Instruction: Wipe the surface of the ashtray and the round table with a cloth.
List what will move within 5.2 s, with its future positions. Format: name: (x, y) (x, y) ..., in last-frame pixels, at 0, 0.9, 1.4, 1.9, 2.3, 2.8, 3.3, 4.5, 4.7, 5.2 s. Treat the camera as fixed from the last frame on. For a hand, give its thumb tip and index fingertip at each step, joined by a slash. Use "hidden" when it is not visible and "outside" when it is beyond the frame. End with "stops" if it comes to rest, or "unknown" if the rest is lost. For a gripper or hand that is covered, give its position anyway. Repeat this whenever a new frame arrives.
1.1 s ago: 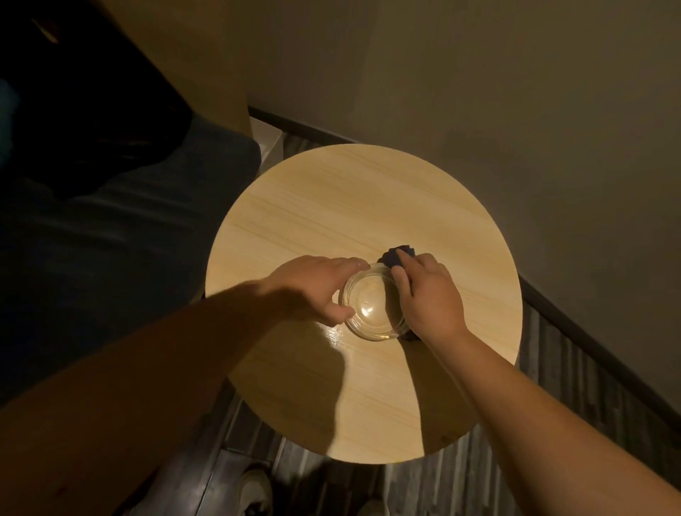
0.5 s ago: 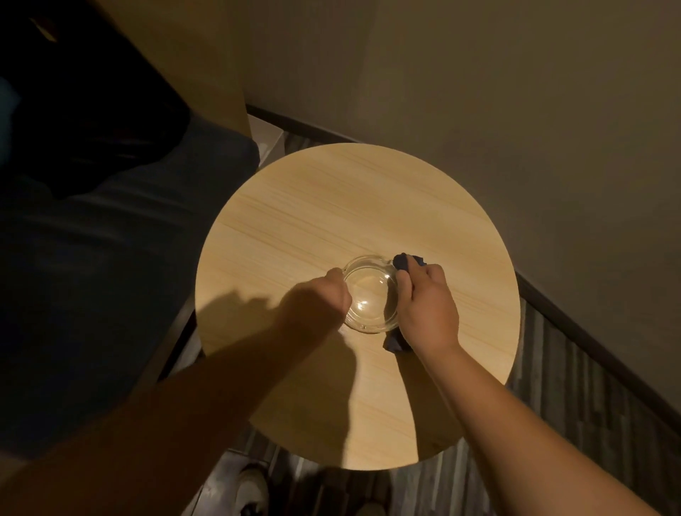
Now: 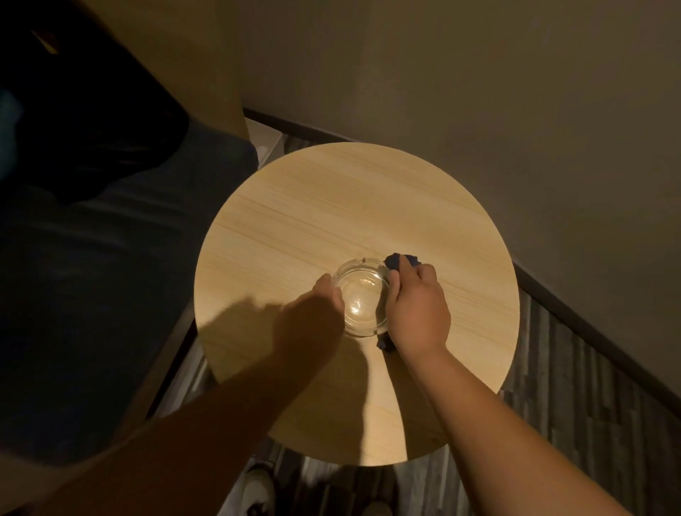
clear glass ashtray: (363, 297) (363, 301) (359, 298) (358, 301) (349, 310) (305, 302) stops
dark blue cloth: (400, 265) (391, 263) (393, 267) (389, 267) (361, 260) (421, 322) (453, 340) (426, 359) stops
left hand: (331, 307)/(325, 310) (340, 275)/(338, 265) (318, 307)/(316, 308) (332, 302)/(323, 307) (338, 278)/(329, 275) (305, 261)/(297, 256) (416, 313)/(417, 306) (405, 415)/(375, 357) (374, 419)/(377, 355) (359, 410)/(360, 366)
right hand: (397, 271)/(399, 266) (386, 267)/(384, 254) (388, 273)/(389, 262) (388, 274)/(389, 266) (359, 269)/(354, 254) (402, 302)/(408, 282) (466, 348)/(455, 311) (441, 421)/(445, 365) (441, 413)/(443, 358) (432, 396)/(439, 349)

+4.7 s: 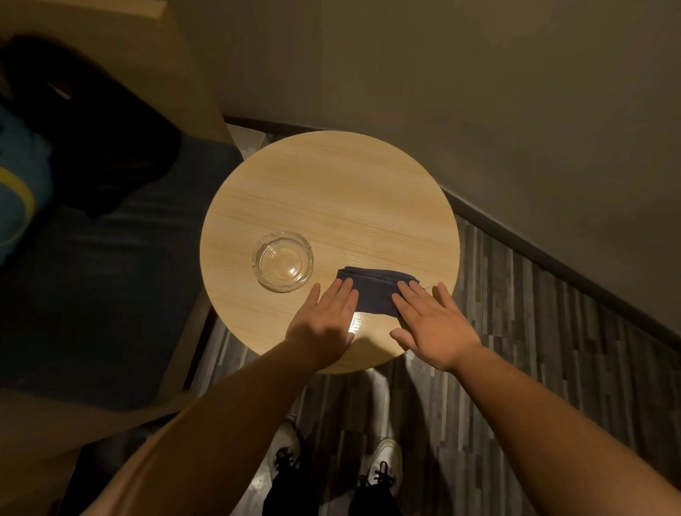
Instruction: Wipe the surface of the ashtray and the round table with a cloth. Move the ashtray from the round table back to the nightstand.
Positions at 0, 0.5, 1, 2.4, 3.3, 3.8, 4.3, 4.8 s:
clear glass ashtray: (283, 262) (283, 262) (283, 262) outside outside outside outside outside
left hand: (347, 341)/(345, 294) (331, 332)/(330, 302) (269, 291)/(240, 232) outside outside outside outside outside
right hand: (392, 326)/(395, 290) (382, 313)/(388, 282) (291, 300)/(308, 236) outside outside outside outside outside

